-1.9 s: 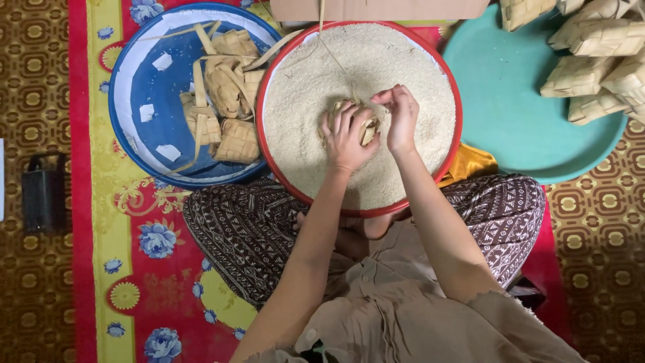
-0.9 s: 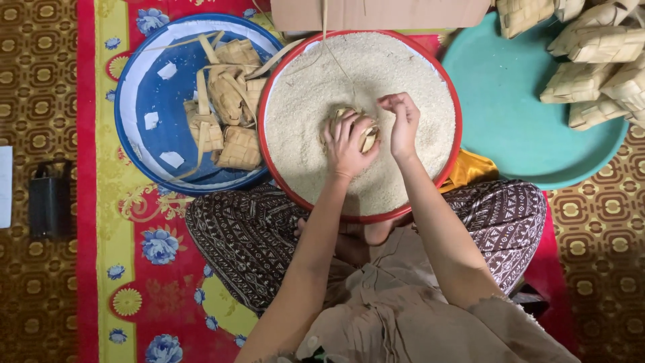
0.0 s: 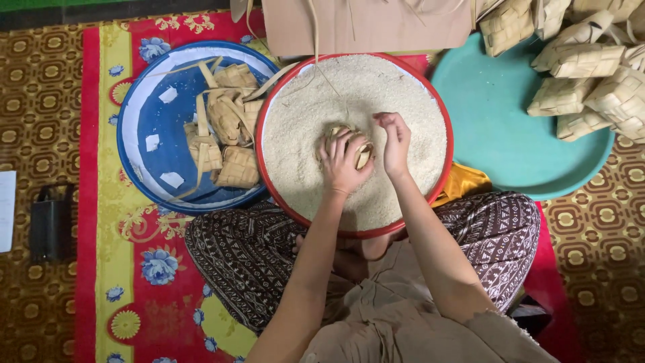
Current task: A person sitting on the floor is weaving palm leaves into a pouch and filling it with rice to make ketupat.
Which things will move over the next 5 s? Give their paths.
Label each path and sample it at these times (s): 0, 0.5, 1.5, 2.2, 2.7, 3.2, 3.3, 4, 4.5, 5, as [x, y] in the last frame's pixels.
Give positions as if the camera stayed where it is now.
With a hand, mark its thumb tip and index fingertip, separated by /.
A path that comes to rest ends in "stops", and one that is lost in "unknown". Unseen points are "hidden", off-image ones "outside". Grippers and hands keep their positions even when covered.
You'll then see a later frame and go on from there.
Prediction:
right hand: [385, 118]/[376, 123] [404, 117]/[395, 120] [407, 109]/[395, 121] [418, 123]/[405, 125] [393, 106]/[374, 124] [410, 127]/[398, 128] [412, 125]/[401, 128] [397, 128]/[386, 135] [386, 114]/[380, 130] [393, 122]/[383, 126]

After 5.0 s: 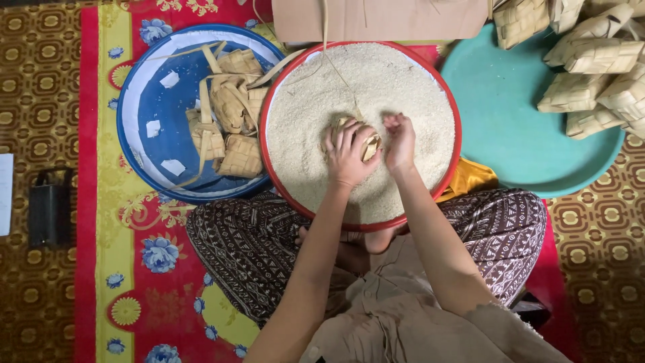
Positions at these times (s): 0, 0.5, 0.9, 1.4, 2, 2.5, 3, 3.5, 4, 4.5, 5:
right hand: [400, 112]/[390, 116] [406, 103]/[392, 119] [404, 114]/[399, 114] [411, 101]/[396, 111] [399, 115]/[389, 120] [392, 104]/[372, 122] [409, 126]/[395, 120] [398, 102]/[376, 118] [408, 93]/[395, 98] [404, 104]/[390, 113] [399, 123]/[395, 122]

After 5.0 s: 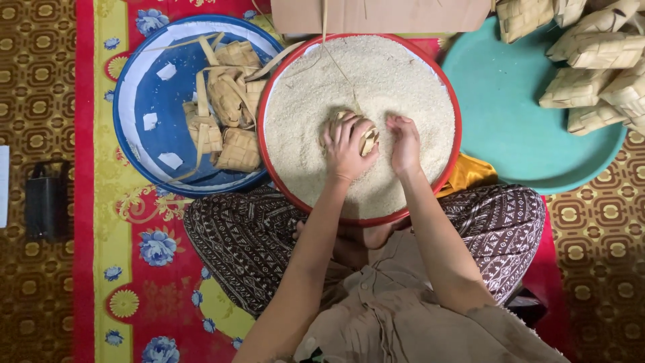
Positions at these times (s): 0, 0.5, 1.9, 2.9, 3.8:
right hand: [399, 118]/[395, 118] [394, 99]/[378, 111] [404, 110]/[393, 110] [411, 111]/[401, 113] [403, 117]/[395, 118]

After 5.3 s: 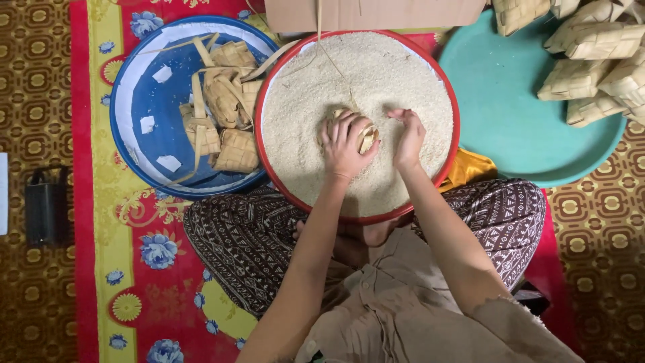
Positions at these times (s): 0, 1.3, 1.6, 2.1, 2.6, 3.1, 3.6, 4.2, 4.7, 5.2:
woven palm leaf ketupat pouch: [351, 131] [349, 129] [349, 130] [349, 129] [350, 130] [350, 130] [349, 131] [349, 129] [363, 114] [367, 114]
left hand: [377, 139]/[368, 119] [378, 137]/[366, 118] [377, 137]/[368, 118] [377, 136]/[365, 120] [377, 139]/[368, 118] [378, 136]/[366, 118] [377, 138]/[368, 119] [374, 137]/[368, 117] [369, 97]/[371, 88] [358, 108]/[359, 92]
right hand: [409, 112]/[392, 109] [400, 85]/[378, 99] [400, 102]/[389, 104] [399, 81]/[380, 102] [395, 110]/[389, 113] [383, 102]/[369, 110] [412, 110]/[405, 109] [405, 114]/[401, 116] [385, 104]/[376, 92] [373, 121]/[369, 102]

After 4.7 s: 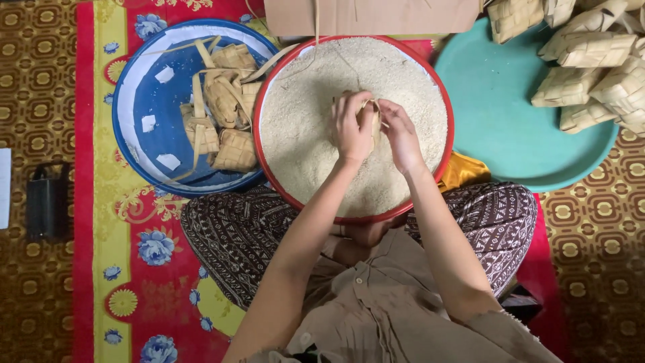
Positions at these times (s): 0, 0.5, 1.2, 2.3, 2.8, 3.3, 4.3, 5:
woven palm leaf ketupat pouch: [365, 121] [369, 121] [385, 126] [385, 126] [369, 131] [378, 134] [377, 138] [378, 139]
left hand: [371, 104]/[373, 96] [360, 115]/[361, 100] [295, 120]/[301, 106] [318, 92]/[312, 90] [352, 129]/[357, 121] [364, 129]/[371, 123] [361, 134]/[365, 126] [361, 134]/[363, 129]
right hand: [386, 111]/[377, 99] [375, 128]/[371, 109] [313, 174]/[300, 151] [331, 136]/[332, 113] [354, 147]/[355, 115] [358, 142]/[366, 114] [355, 147]/[364, 119] [353, 143]/[364, 123]

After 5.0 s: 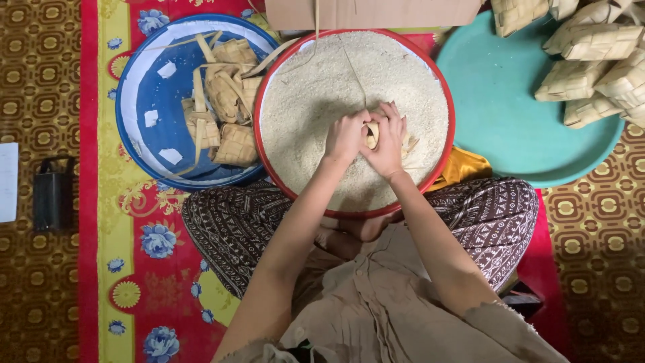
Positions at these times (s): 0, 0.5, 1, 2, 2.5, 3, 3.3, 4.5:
left hand: [365, 127]/[367, 121] [366, 130]/[369, 130] [362, 127]/[358, 119] [361, 128]/[357, 122] [359, 128]/[360, 127] [362, 125]/[361, 121] [364, 129]/[357, 120] [327, 107]/[338, 104]

